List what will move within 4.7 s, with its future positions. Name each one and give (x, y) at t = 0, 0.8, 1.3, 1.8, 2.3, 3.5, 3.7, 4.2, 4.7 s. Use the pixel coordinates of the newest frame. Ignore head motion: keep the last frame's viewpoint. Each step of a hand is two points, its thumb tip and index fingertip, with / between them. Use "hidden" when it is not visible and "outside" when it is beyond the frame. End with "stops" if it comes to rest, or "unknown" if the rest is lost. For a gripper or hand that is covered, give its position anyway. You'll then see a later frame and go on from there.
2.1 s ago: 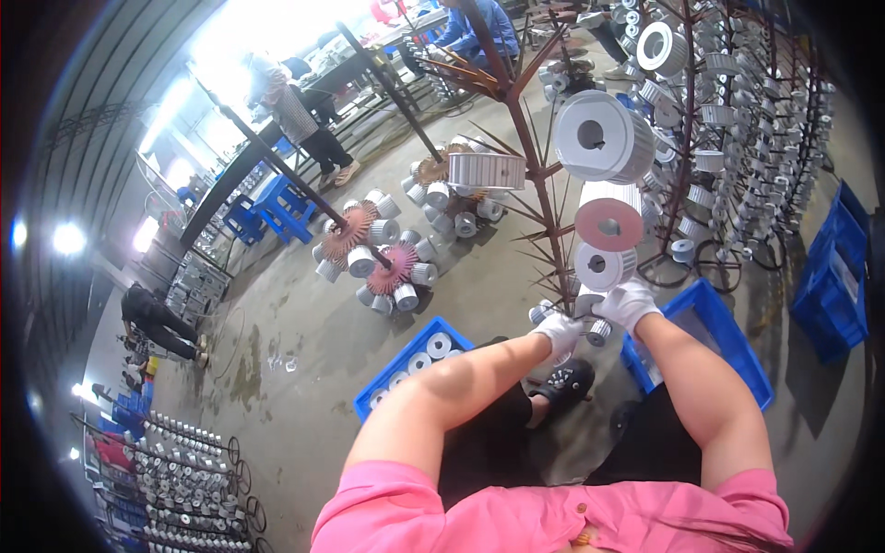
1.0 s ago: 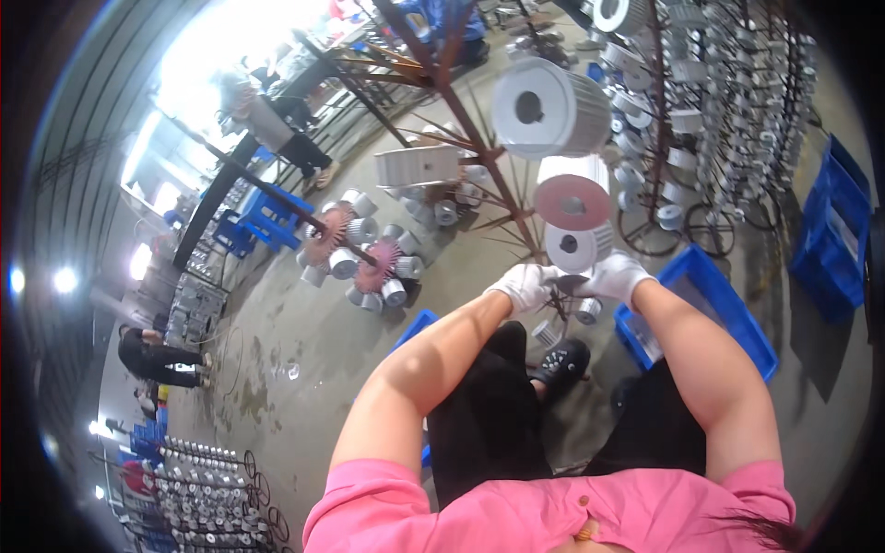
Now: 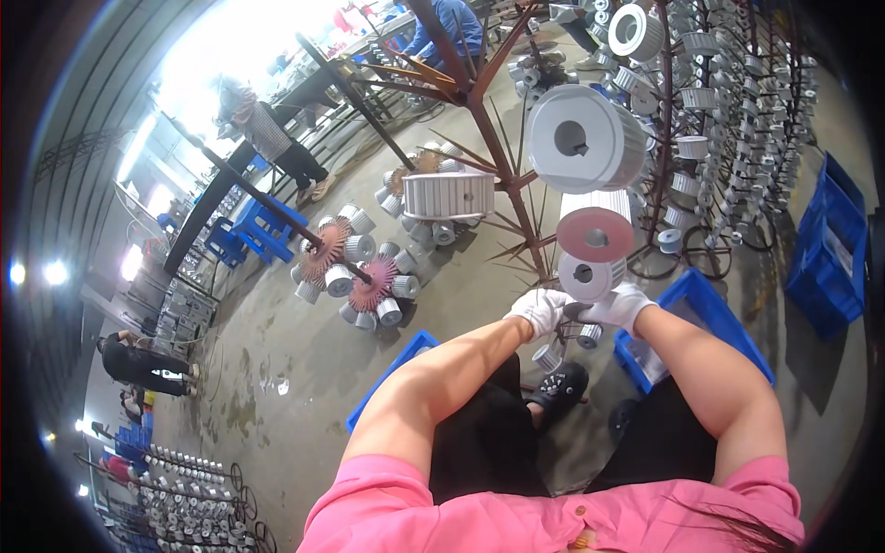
silver toothed pulley: (578, 308) (580, 309) (581, 309) (583, 313) hidden (590, 315) (598, 302) (614, 294) (623, 292)
left hand: (564, 309)/(570, 306) (574, 315)/(571, 313) (570, 307)/(578, 297) (574, 312)/(573, 299) (581, 312)/(585, 306) (581, 308)/(585, 300) (579, 305)/(586, 290) (592, 301)/(597, 292) (595, 299)/(603, 293)
right hand: (573, 315)/(578, 294) (583, 313)/(589, 295) (582, 318)/(580, 297) (585, 324)/(582, 297) (588, 316)/(584, 294) (597, 328)/(591, 297) (599, 316)/(599, 284) (606, 319)/(602, 286) (625, 314)/(618, 277)

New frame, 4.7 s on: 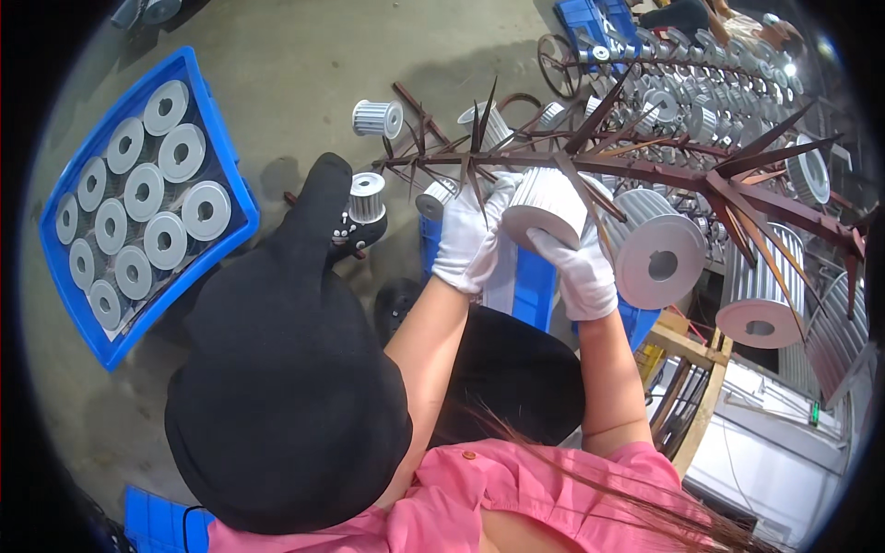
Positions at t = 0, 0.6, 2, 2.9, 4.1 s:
silver toothed pulley: (545, 210) (539, 213) (545, 205) (533, 199) (520, 183)
left hand: (509, 186)/(515, 183) (499, 188)/(505, 184) (480, 179)/(486, 177) (553, 226)/(545, 192) (542, 236)/(535, 154)
right hand: (532, 240)/(553, 189) (525, 252)/(543, 208) (495, 253)/(502, 242) (430, 148)/(423, 130) (401, 143)/(411, 136)

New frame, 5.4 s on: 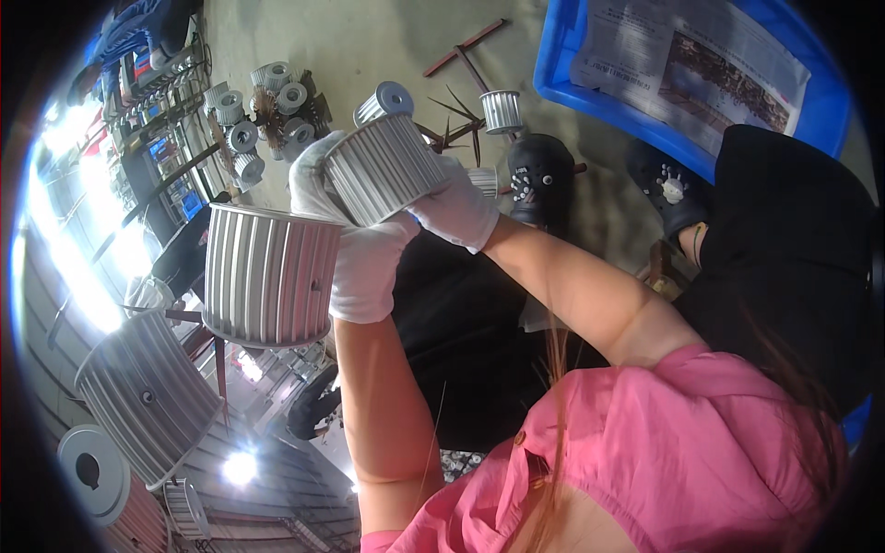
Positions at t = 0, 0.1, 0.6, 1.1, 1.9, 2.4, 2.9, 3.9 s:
silver toothed pulley: (386, 167) (375, 162) (380, 166) (380, 155) (432, 103) (441, 98) (434, 106) (544, 104)
left hand: (410, 204)/(339, 140) (410, 215)/(339, 139) (410, 194)/(333, 134) (421, 186)/(373, 137) (451, 112)/(451, 64) (447, 104)/(428, 87) (446, 102)/(428, 89) (452, 127)/(429, 96)
right hand: (399, 191)/(386, 179) (395, 197)/(383, 184) (429, 167)/(423, 106) (415, 179)/(357, 96) (458, 147)/(412, 94) (507, 142)/(472, 93) (483, 146)/(442, 101) (575, 151)/(527, 29)

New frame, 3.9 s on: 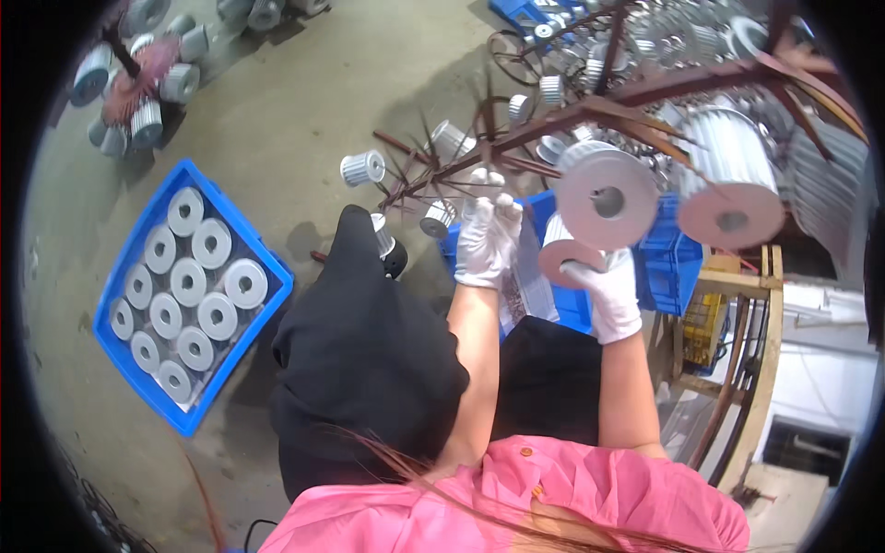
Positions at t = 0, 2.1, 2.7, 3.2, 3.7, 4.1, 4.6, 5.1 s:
silver toothed pulley: (573, 250) (598, 297) (549, 280) (541, 246) (556, 227) (598, 293) (612, 331) (600, 306)
blue air blow gun with hose: hidden hidden (553, 497) (553, 497) (515, 491) (550, 495) (626, 475) (626, 480)
left hand: (477, 203)/(483, 178) (606, 281)/(600, 258) (544, 296)/(561, 255) (540, 262)/(558, 220) (547, 257)/(546, 218) (591, 319)/(594, 270) (609, 363)/(621, 287) (614, 333)/(603, 250)
right hand: (566, 270)/(582, 229) outside (532, 380)/(540, 377) (469, 410)/(472, 403) (503, 492)/(502, 482) (541, 491)/(544, 491) (569, 465)/(576, 463) (603, 433)/(604, 432)

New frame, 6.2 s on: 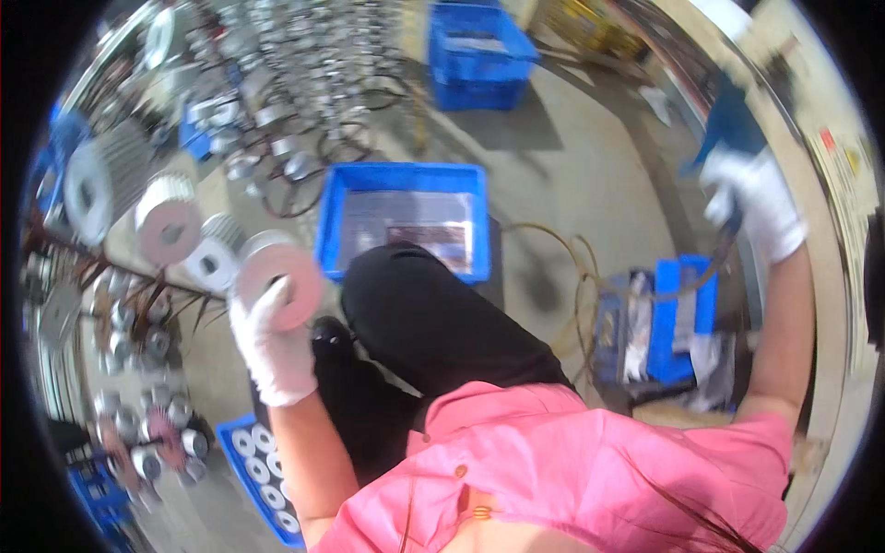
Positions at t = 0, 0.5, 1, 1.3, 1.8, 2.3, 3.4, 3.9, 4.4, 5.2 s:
silver toothed pulley: (278, 281) (265, 273) (243, 294) (241, 302) (235, 307) (219, 310) (303, 302) (304, 304) (305, 298) (305, 277)
blue air blow gun with hose: (730, 131) (453, 306) (422, 322) (387, 350) (356, 357) (420, 312) (465, 321) (447, 319) (449, 279) (539, 196)
left hand: (278, 282)/(271, 254) (272, 265)/(272, 253) (244, 295)/(256, 265) (236, 306)/(256, 268) (234, 311)/(249, 276) (218, 324)/(234, 271) (332, 303)/(290, 265) (326, 312)/(288, 269) (330, 309)/(287, 266) (316, 280)/(316, 266)
right hand: (722, 165)/(716, 162) (501, 327)/(505, 315) (465, 337)/(503, 318) (438, 345)/(487, 321) (414, 350)/(458, 324) (473, 318)/(502, 299) (519, 324)/(582, 293) (506, 322)/(563, 290) (502, 322)/(563, 283) (538, 228)/(531, 214)

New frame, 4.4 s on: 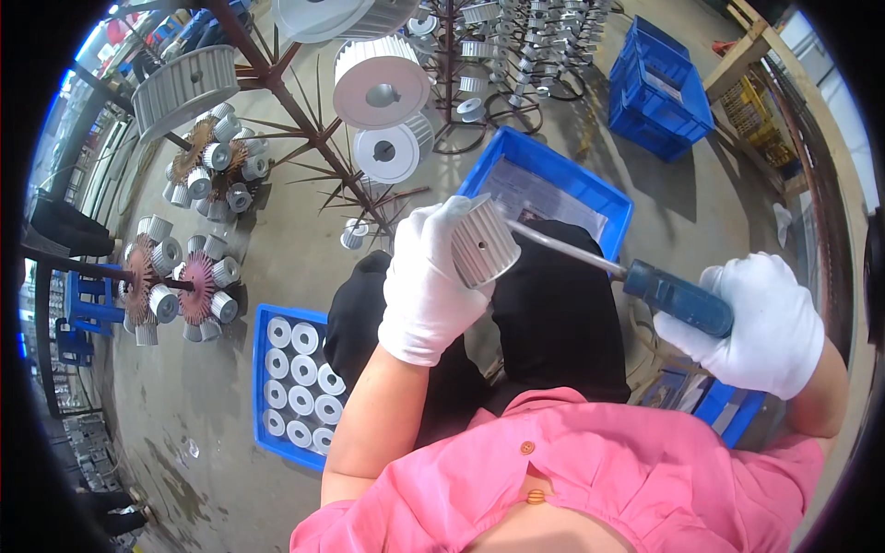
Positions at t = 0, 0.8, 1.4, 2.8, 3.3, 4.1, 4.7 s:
silver toothed pulley: (478, 242) (473, 225) (503, 201) (497, 176) (546, 148) stops
blue air blow gun with hose: (678, 299) (703, 266) (653, 295) (655, 293) (648, 258) (644, 271) (611, 291)
blue crate lined with newspaper: (546, 203) (546, 203) (546, 203) (546, 203) (546, 203) (580, 191) (577, 184)
left hand: (479, 263)/(473, 201) (470, 228)/(466, 213) (499, 201)/(489, 211) (492, 181)/(480, 188) (450, 191)/(429, 184) (509, 218)/(469, 208) (473, 280)/(463, 281)
right hand: (666, 349)/(709, 338) (681, 281)/(676, 265) (642, 299)/(658, 272) (645, 292)/(654, 274) (641, 256)/(636, 257) (643, 258)/(635, 262) (609, 293)/(600, 298)

